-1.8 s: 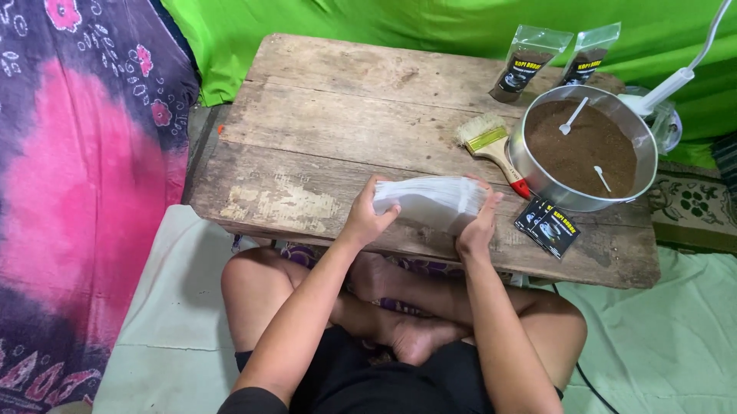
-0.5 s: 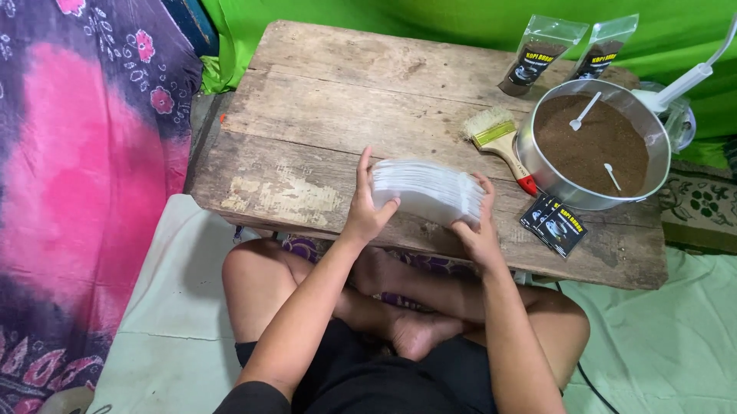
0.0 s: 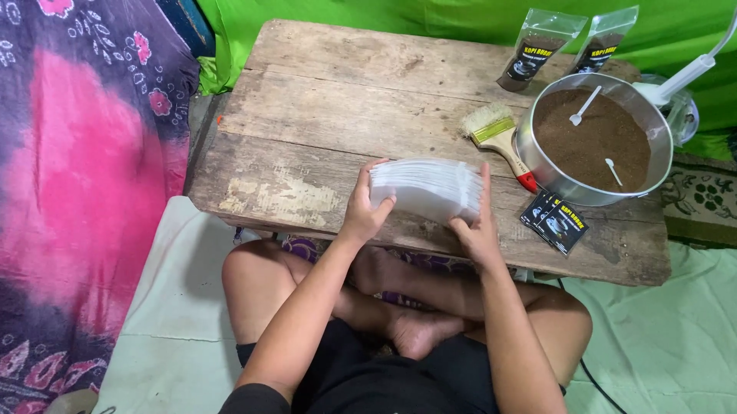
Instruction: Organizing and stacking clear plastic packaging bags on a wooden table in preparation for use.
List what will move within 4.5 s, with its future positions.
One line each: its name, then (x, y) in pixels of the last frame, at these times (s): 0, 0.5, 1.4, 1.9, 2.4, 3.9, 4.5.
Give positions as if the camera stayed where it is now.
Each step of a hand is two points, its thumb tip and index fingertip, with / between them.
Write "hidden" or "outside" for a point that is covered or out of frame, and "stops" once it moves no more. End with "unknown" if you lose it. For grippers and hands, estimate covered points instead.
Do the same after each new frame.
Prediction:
left hand: (395, 201)/(388, 161) (393, 204)/(389, 172) (397, 203)/(378, 149) (398, 205)/(379, 151) (401, 203)/(392, 163) stops
right hand: (448, 221)/(485, 164) (447, 221)/(485, 165) (446, 226)/(471, 179) (443, 223)/(477, 165) (439, 221)/(480, 162) (510, 192)/(488, 156) (520, 189)/(506, 159)

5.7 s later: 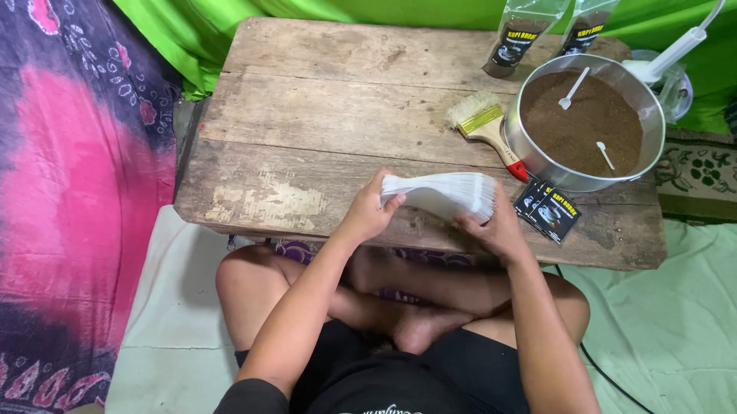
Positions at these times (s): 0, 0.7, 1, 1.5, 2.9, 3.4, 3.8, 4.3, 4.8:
thick stack of clear plastic bags: (440, 195) (439, 193) (441, 192) (441, 191) (444, 193) (443, 190) (448, 192) (447, 190) (469, 205)
left hand: (404, 196)/(396, 181) (407, 195)/(398, 184) (411, 198)/(401, 188) (416, 210)/(388, 176) (411, 205)/(400, 191) (405, 199)/(394, 185) (409, 203)/(393, 192) (417, 202)/(402, 182) (414, 196)/(411, 180)
right hand: (449, 215)/(479, 180) (450, 212)/(474, 181) (453, 210)/(475, 179) (456, 221)/(484, 178) (460, 220)/(479, 175) (459, 217)/(481, 177) (454, 219)/(475, 185) (465, 211)/(495, 176) (494, 199)/(501, 184)

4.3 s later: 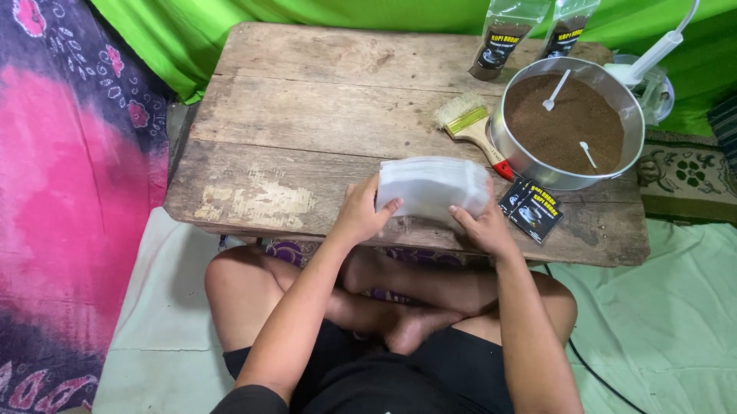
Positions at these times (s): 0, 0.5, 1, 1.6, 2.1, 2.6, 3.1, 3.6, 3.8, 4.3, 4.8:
thick stack of clear plastic bags: (433, 190) (455, 204) (455, 202) (454, 194) stops
thin stack of clear zip bags: hidden hidden hidden hidden hidden (362, 185) (364, 186) (378, 193) (375, 187) (381, 199) (392, 207)
left hand: (403, 202)/(388, 183) (400, 196)/(397, 181) (400, 202)/(401, 196) (436, 198)/(417, 172) (435, 198)/(423, 193) (346, 182)/(337, 163) (352, 186)/(346, 180) (374, 195)/(356, 152) (357, 192)/(335, 153) (363, 191)/(360, 190) (381, 209)/(377, 199)
right hand: (451, 211)/(480, 176) (478, 197)/(485, 183) (460, 180)/(443, 153) (479, 224)/(494, 196) (487, 218)/(493, 196) (455, 242)/(457, 216) (464, 238)/(456, 219) (476, 241)/(457, 219) (475, 228)/(475, 213) (502, 220)/(500, 213) (436, 228)/(424, 214)

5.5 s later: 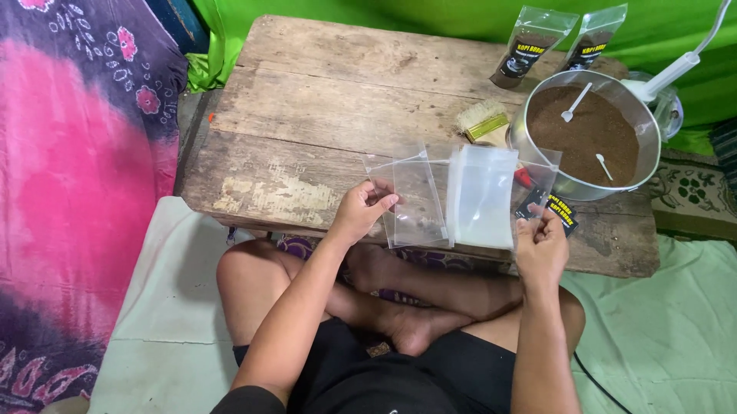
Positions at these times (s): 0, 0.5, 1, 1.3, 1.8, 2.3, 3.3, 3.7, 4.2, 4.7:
thin stack of clear zip bags: (405, 198) (406, 197) (406, 198) (406, 202) (404, 198) (400, 190) (402, 189) (406, 197) (444, 294) (453, 298)
left hand: (397, 198)/(395, 191) (396, 198)/(395, 189) (396, 196)/(394, 190) (392, 199)/(388, 190) (390, 194)/(385, 187) (386, 191)/(380, 185) (391, 193)/(389, 181) (393, 198)/(391, 189) (427, 287)/(435, 273) (410, 313)/(417, 309)
right hand: (523, 222)/(531, 209) (494, 219)/(491, 205) (459, 223)/(444, 211) (459, 221)/(443, 206) (502, 221)/(515, 221) (478, 219)/(480, 210) (528, 212)/(525, 212) (467, 224)/(463, 214) (460, 277)/(444, 215) (476, 297)/(471, 228)

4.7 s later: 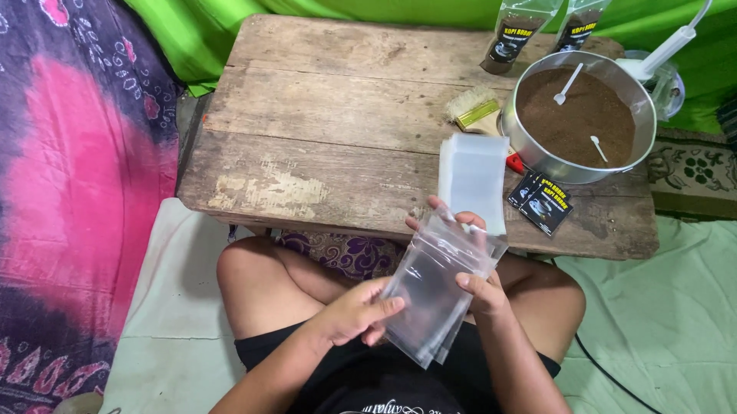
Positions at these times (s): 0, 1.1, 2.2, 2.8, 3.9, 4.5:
thin stack of clear zip bags: (441, 287) (367, 183) (367, 179) (364, 193) (373, 166) (369, 170)
left hand: (400, 303)/(410, 300) (341, 181)/(326, 162) (332, 180)/(334, 178) (356, 171)/(355, 171) (372, 215)/(358, 162) (367, 217)/(363, 179)
right hand: (460, 285)/(456, 216) (399, 194)/(406, 166) (398, 184)/(399, 175) (393, 189)/(393, 178) (403, 185)/(403, 157) (386, 146)/(379, 121)

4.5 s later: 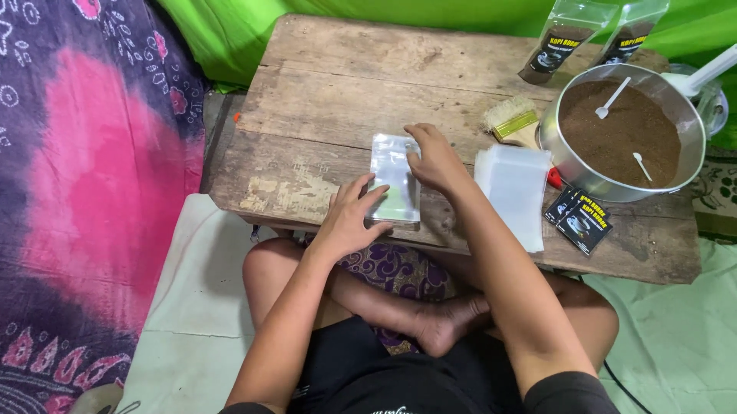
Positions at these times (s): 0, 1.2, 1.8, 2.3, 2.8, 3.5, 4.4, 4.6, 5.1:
bunch of clear zip bags: hidden hidden (473, 188) (488, 189) (482, 191) stops
left hand: (392, 226)/(389, 188) (482, 196)/(468, 197) (457, 190)/(461, 186) (467, 192)/(465, 191) (465, 197)/(457, 191) (465, 197)/(458, 186) (459, 199)/(452, 189) (458, 196)/(449, 186) (464, 201)/(454, 185)
right hand: (412, 154)/(406, 127) (533, 218)/(533, 201) (528, 225)/(525, 208) (529, 226)/(528, 207) (527, 227)/(521, 208) (526, 228)/(528, 207) (520, 226)/(517, 205) (534, 221)/(537, 204) (531, 225)/(531, 205)

